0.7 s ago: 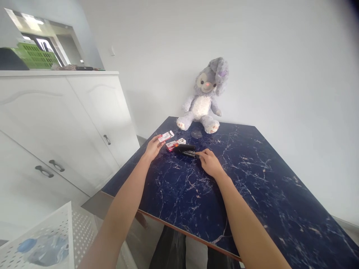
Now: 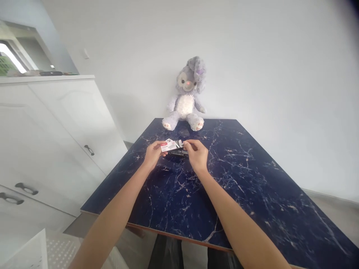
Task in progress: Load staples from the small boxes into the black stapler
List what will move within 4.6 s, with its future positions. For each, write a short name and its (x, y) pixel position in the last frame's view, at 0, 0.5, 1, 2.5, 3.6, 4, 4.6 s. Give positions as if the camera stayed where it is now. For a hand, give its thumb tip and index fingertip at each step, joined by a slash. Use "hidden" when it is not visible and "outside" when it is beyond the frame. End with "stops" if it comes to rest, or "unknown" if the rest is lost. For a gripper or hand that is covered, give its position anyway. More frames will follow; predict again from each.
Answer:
black stapler: (178, 153) hidden hidden (176, 150) (172, 150) stops
small white and red staple box: (169, 146) (173, 148) (174, 148) (147, 145) stops
left hand: (166, 146)/(165, 143) (170, 147)/(169, 146) (167, 147)/(170, 145) (148, 145)/(147, 142) (168, 154)/(167, 144) (157, 147)/(159, 146) (156, 147)/(155, 147)
right hand: (186, 142)/(186, 142) (183, 146)/(183, 149) (183, 144)/(185, 145) (184, 156)/(194, 148) (177, 157)/(183, 144) (178, 157)/(179, 147) (177, 158)/(175, 152)

